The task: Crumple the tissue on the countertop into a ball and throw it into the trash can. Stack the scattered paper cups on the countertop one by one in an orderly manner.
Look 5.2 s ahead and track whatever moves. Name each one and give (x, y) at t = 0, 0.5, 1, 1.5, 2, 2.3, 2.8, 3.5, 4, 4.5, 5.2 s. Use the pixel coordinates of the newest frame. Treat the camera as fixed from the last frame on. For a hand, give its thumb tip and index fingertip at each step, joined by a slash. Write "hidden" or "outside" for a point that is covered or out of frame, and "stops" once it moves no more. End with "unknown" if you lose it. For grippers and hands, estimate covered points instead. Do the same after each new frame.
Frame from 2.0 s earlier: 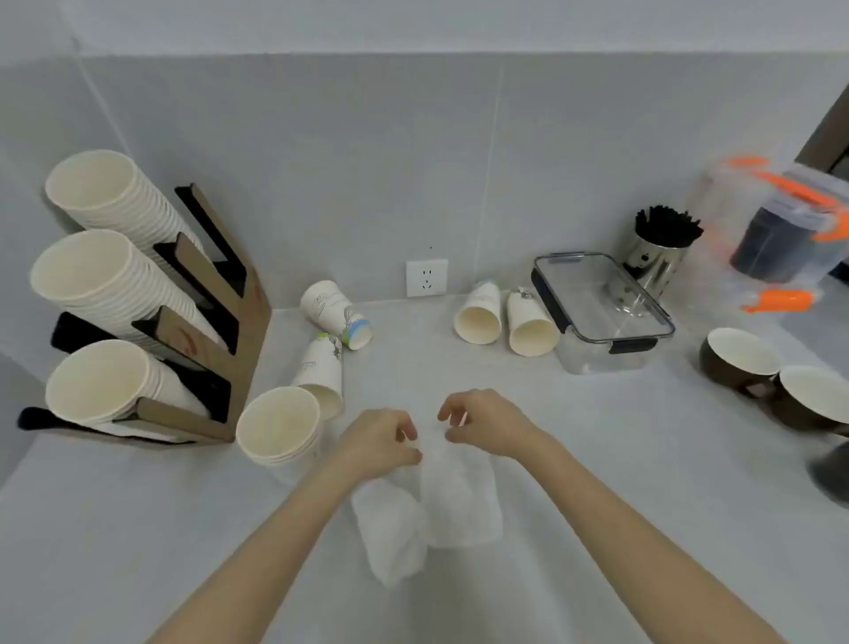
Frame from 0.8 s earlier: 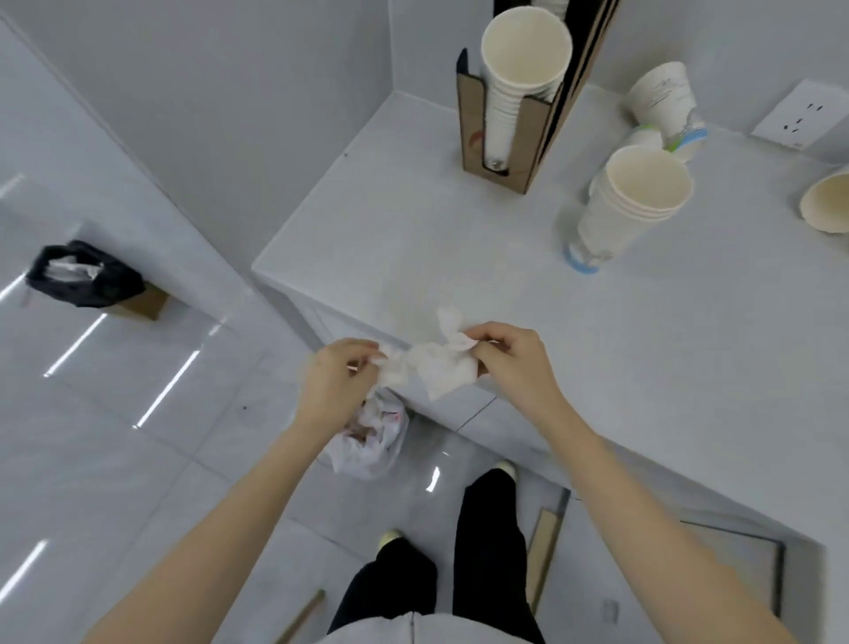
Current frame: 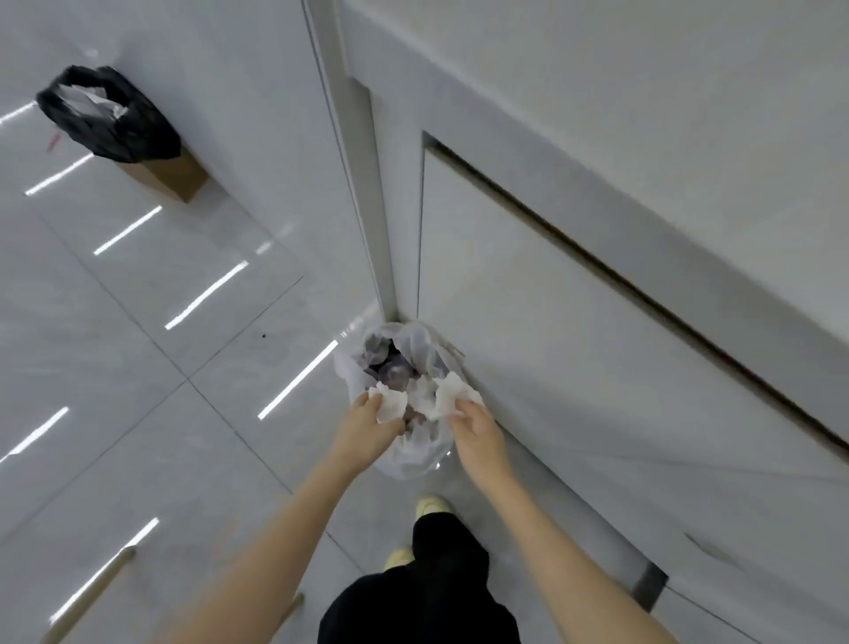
white tissue: (389, 404) (405, 387) (487, 436) hidden hidden hidden hidden hidden hidden hidden hidden
white tissue: (452, 394) (434, 393) (523, 448) hidden hidden hidden hidden hidden hidden hidden hidden
left hand: (401, 422)/(386, 399) (410, 410)/(406, 384) (556, 330)/(552, 311) unknown
right hand: (451, 415)/(446, 403) (447, 400)/(436, 385) (565, 375)/(527, 355) unknown

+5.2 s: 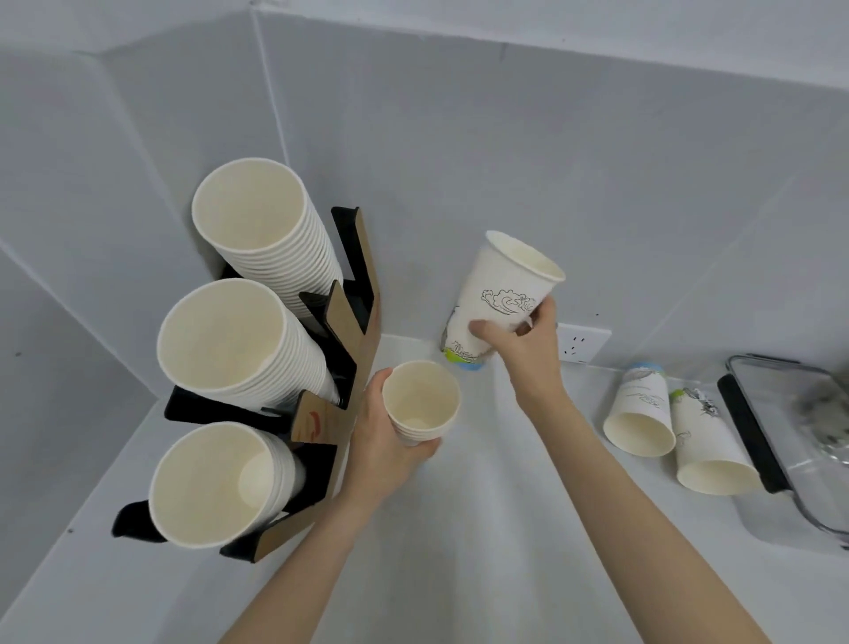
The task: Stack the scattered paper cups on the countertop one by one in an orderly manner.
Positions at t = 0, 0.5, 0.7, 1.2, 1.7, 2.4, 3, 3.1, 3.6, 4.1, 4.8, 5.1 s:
stack of paper cups: (421, 412) (419, 422) (425, 422) (570, 460) (632, 448) (628, 457) (619, 457) (621, 455) (695, 474) (690, 475) (690, 483) (684, 477)
printed white paper cup: (500, 300) (421, 392) (427, 391) (569, 428) (616, 426) hidden hidden hidden hidden hidden hidden hidden
printed white paper cup: (639, 412) (639, 412) (639, 412) (639, 412) (642, 400) (672, 361) (599, 420) (598, 414) (666, 440) (661, 444) hidden hidden
printed white paper cup: (710, 445) (710, 445) (710, 445) (710, 445) (710, 445) (710, 445) (710, 445) (710, 445) (694, 436) (744, 389) (668, 431) (656, 434)
left hand: (445, 442)/(400, 373) (449, 445)/(400, 371) (461, 437)/(408, 367) (587, 491)/(551, 402) (642, 482)/(615, 402) (642, 489)/(604, 406) (638, 486)/(589, 406) (639, 484)/(586, 403) (706, 510)/(662, 424) (699, 515)/(659, 426) (700, 519)/(662, 430) (701, 514)/(655, 425)
right hand: (473, 330)/(506, 290) (416, 441)/(439, 372) (424, 439)/(440, 374) (653, 438)/(642, 420) (673, 424)/(664, 420) (774, 345)/(758, 319) (666, 415)/(648, 399) (686, 430)/(667, 402) (738, 476)/(710, 440) (844, 388)/(828, 364) (733, 413)/(708, 398) (726, 416)/(692, 400)

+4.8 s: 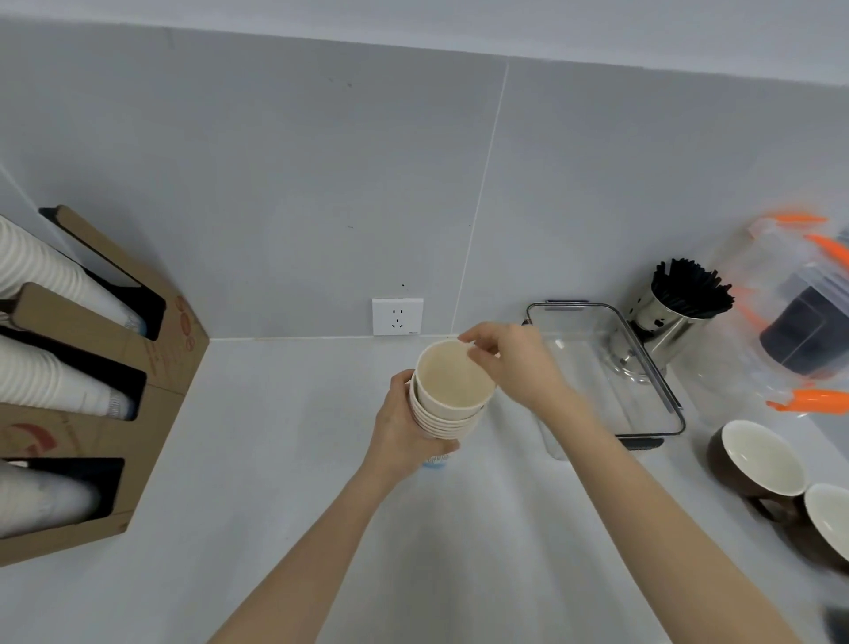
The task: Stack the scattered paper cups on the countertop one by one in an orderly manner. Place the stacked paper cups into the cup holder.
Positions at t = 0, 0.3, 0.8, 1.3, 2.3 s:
stack of paper cups: (444, 418) (441, 414) (281, 402) outside outside
printed white paper cup: (452, 378) (445, 383) (285, 352) outside outside
left hand: (461, 448)/(426, 377) (461, 444)/(423, 373) (314, 434)/(235, 331) outside outside
right hand: (474, 349)/(459, 340) (473, 353)/(455, 345) (336, 329)/(303, 352) outside outside

